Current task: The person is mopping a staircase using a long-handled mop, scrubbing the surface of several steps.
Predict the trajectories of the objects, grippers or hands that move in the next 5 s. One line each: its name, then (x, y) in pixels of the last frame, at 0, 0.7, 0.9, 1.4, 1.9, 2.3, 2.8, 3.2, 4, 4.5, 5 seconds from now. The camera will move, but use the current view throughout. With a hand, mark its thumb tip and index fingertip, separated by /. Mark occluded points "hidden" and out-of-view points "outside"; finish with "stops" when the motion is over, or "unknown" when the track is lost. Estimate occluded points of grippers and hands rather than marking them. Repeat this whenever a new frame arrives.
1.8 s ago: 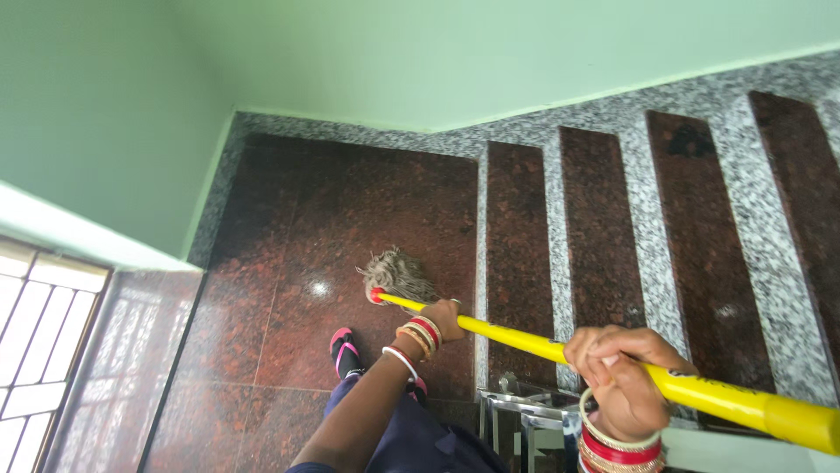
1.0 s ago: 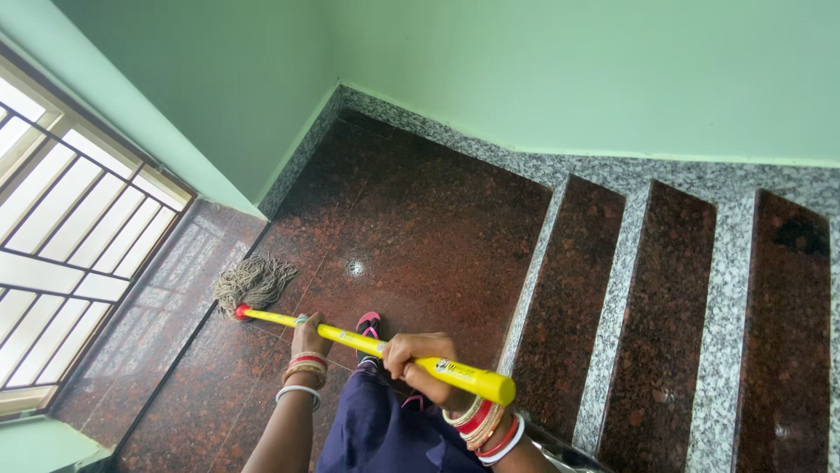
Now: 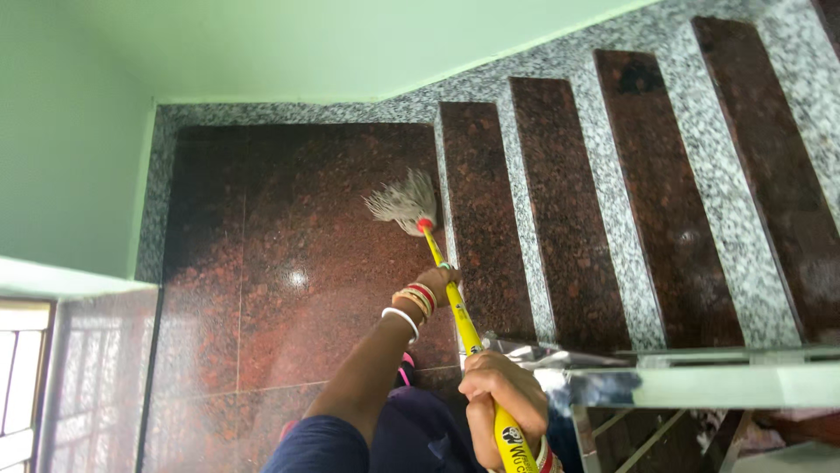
yellow-handled string mop: (450, 285) (279, 411) (217, 449) (201, 451) (392, 364) (477, 439) (367, 459) (209, 444) (62, 424) (52, 406) (68, 393)
left hand: (455, 295)/(456, 286) (330, 387)/(330, 373) (281, 413)/(279, 403) (255, 404)/(245, 404) (409, 346)/(407, 338) (483, 430)/(488, 414) (385, 439)/(394, 423) (256, 409)/(261, 400) (160, 388)/(142, 383) (150, 358)/(128, 367) (151, 362)/(126, 353)
right hand: (485, 387)/(474, 383) outside outside outside outside outside outside outside outside outside (92, 450)/(89, 463)

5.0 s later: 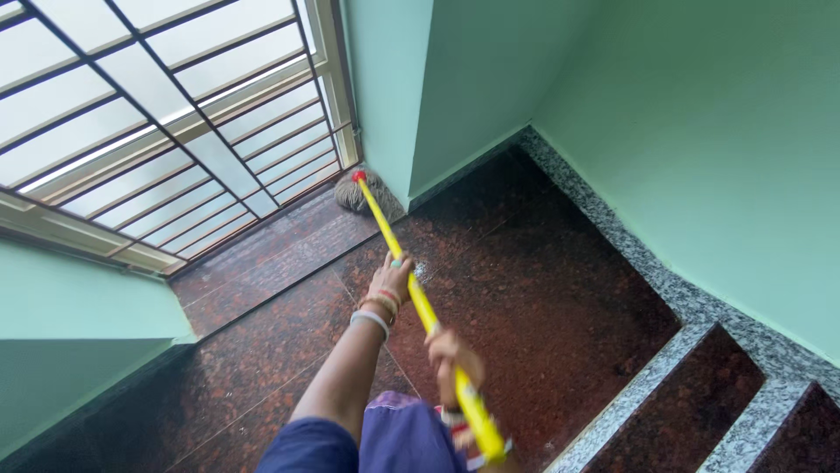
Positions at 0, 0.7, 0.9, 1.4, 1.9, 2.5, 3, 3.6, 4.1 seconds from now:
yellow-handled string mop: (406, 271) (354, 286) (295, 318) (292, 306) (443, 293) (378, 323) (267, 377) (472, 347) (528, 362)
left hand: (415, 284)/(413, 264) (383, 297)/(373, 283) (323, 317)/(320, 312) (320, 289)/(299, 279) (475, 293)/(460, 279) (394, 326)/(399, 311) (296, 361)/(289, 364) (479, 337)/(474, 330) (526, 363)/(530, 342)
right hand: (441, 351)/(436, 357) (431, 318)/(421, 322) (364, 334)/(354, 336) (374, 329)/(357, 331) (525, 388)/(513, 381) (484, 382)/(475, 383) (337, 418)/(329, 423) (615, 436)/(605, 435) outside

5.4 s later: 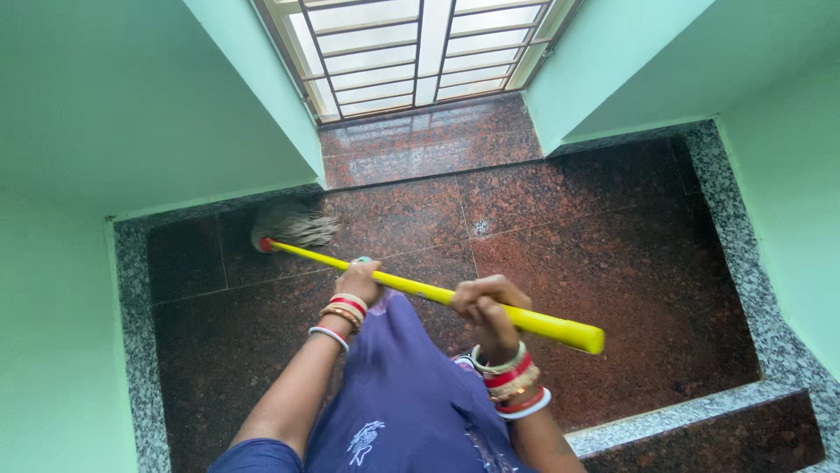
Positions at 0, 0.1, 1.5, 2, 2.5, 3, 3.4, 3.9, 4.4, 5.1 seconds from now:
yellow-handled string mop: (375, 275) (370, 276) (686, 360) (466, 284) (247, 308) (323, 299) (312, 277) (237, 367) (288, 338) (624, 279)
left hand: (385, 282)/(383, 274) (380, 282)/(377, 270) (662, 375)/(664, 363) (470, 297)/(465, 289) (268, 303)/(267, 306) (354, 284)/(348, 289) (339, 265)/(338, 269) (273, 346)/(264, 354) (307, 318)/(299, 328) (592, 278)/(584, 273)
right hand: (488, 296)/(474, 297) (475, 301)/(462, 298) outside (654, 334)/(635, 326) (318, 331)/(300, 331) (457, 286)/(440, 297) (431, 291)/(420, 297) (295, 321)/(294, 331) (356, 311)/(347, 320) outside

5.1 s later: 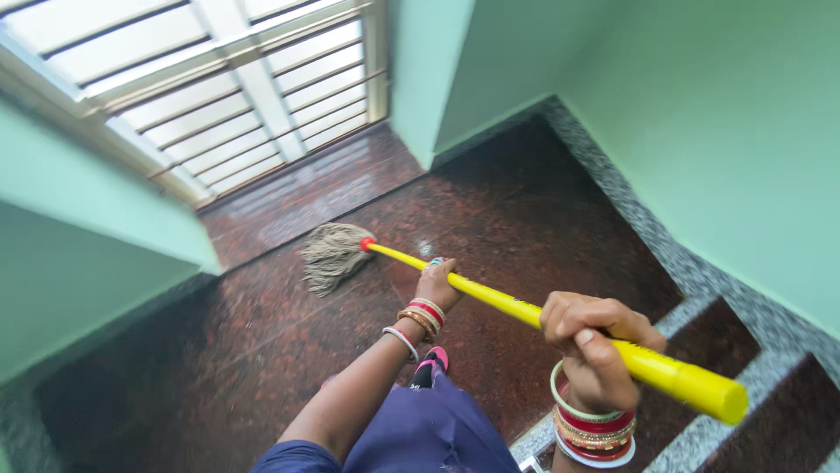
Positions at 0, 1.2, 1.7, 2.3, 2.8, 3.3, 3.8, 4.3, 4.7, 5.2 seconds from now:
yellow-handled string mop: (451, 279) (475, 343) (234, 387) outside (212, 468) (474, 454) outside outside outside outside
left hand: (462, 279)/(454, 277) (486, 338)/(479, 329) (297, 359)/(290, 350) (160, 449)/(144, 451) (251, 418)/(241, 413) (470, 406)/(466, 388) outside outside (447, 466)/(446, 451) (358, 467)/(345, 452)
right hand: (587, 338)/(570, 327) (405, 397)/(405, 397) outside outside outside outside outside outside outside outside

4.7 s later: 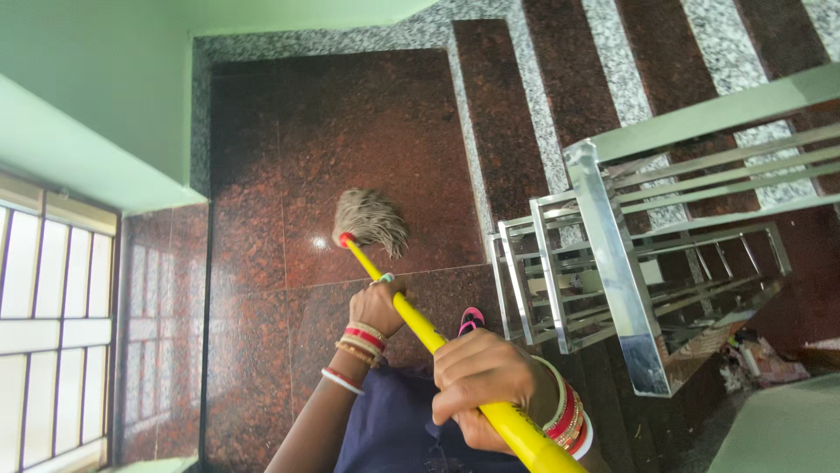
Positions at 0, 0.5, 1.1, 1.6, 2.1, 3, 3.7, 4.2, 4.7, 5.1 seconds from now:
yellow-handled string mop: (398, 300) (358, 385) (411, 310) (473, 171) (531, 145) (499, 110) (477, 67) (438, 11) (445, 25) (431, 37)
left hand: (414, 298)/(406, 294) (381, 374)/(367, 382) (406, 310)/(396, 318) (463, 185)/(448, 176) (537, 171)/(524, 170) (509, 151)/(508, 134) (490, 104)/(478, 106) (459, 71)/(440, 78) (449, 74)/(451, 66) (437, 88)/(439, 82)
right hand: (456, 397)/(444, 407) (458, 395)/(449, 408) (505, 256)/(501, 264) (567, 190)/(558, 192) (539, 187)/(537, 174) (508, 136)/(502, 140) (480, 88)/(475, 94) (435, 23)/(427, 23) (455, 27)/(449, 34) (451, 31)/(446, 39)

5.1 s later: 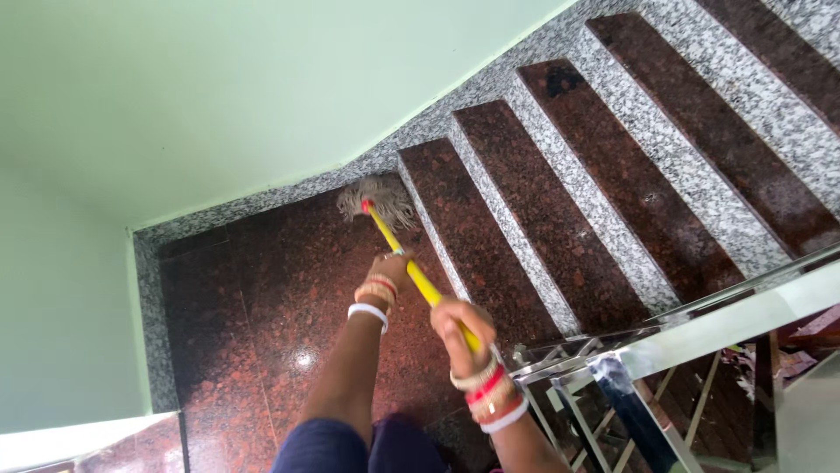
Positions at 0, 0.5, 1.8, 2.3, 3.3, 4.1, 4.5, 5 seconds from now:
yellow-handled string mop: (404, 259) (345, 315) (295, 313) (288, 329) (287, 330) (277, 360) (230, 343) (313, 424)
left hand: (414, 272)/(413, 264) (378, 316)/(360, 307) (319, 315)/(319, 303) (322, 307)/(319, 317) (311, 315)/(307, 321) (319, 343)/(309, 351) (264, 332)/(255, 334) (349, 399)/(332, 403)
right hand: (446, 321)/(440, 324) (360, 438)/(358, 435) (331, 372)/(328, 375) (338, 371)/(338, 374) (337, 383)/(331, 384) (330, 422)/(328, 421) (264, 388)/(259, 390) outside

